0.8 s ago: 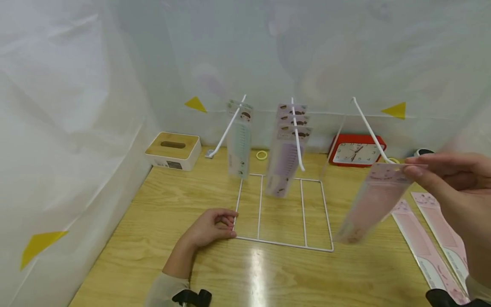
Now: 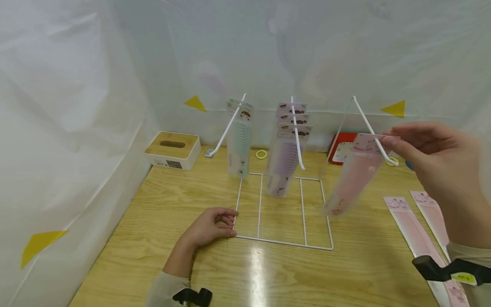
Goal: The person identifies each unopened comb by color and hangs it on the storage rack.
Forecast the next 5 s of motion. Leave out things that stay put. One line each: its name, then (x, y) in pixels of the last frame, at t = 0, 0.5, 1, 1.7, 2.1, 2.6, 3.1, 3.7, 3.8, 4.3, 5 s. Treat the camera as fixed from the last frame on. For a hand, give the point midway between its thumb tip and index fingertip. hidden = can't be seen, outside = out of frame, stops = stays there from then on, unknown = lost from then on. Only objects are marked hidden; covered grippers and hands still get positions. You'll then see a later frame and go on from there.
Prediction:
pink comb in clear packet: (354, 174) (342, 148) (339, 140) stops
pink comb in clear packet: (420, 244) (420, 244) (420, 244) (420, 244) (420, 244) (420, 247) (412, 244) (407, 231) (401, 226) (377, 206) (368, 199)
right hand: (393, 137) (372, 110) (367, 105) (383, 163) (394, 190) (397, 199) (402, 189) (425, 175) (426, 175) (418, 170) (405, 154)

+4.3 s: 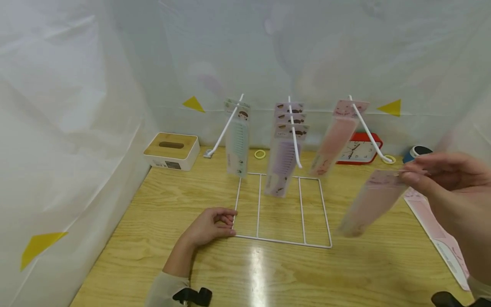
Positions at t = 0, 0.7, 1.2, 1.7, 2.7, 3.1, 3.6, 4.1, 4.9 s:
pink comb in clear packet: (373, 203) (365, 196) (345, 167) (341, 154) (339, 150) stops
pink comb in clear packet: (442, 237) (442, 237) (442, 237) (442, 237) (442, 237) (442, 237) (432, 230) (423, 239) (411, 228)
right hand: (414, 167) (401, 152) (378, 127) (371, 113) (396, 141) (401, 175) (407, 188) (405, 191) (419, 172)

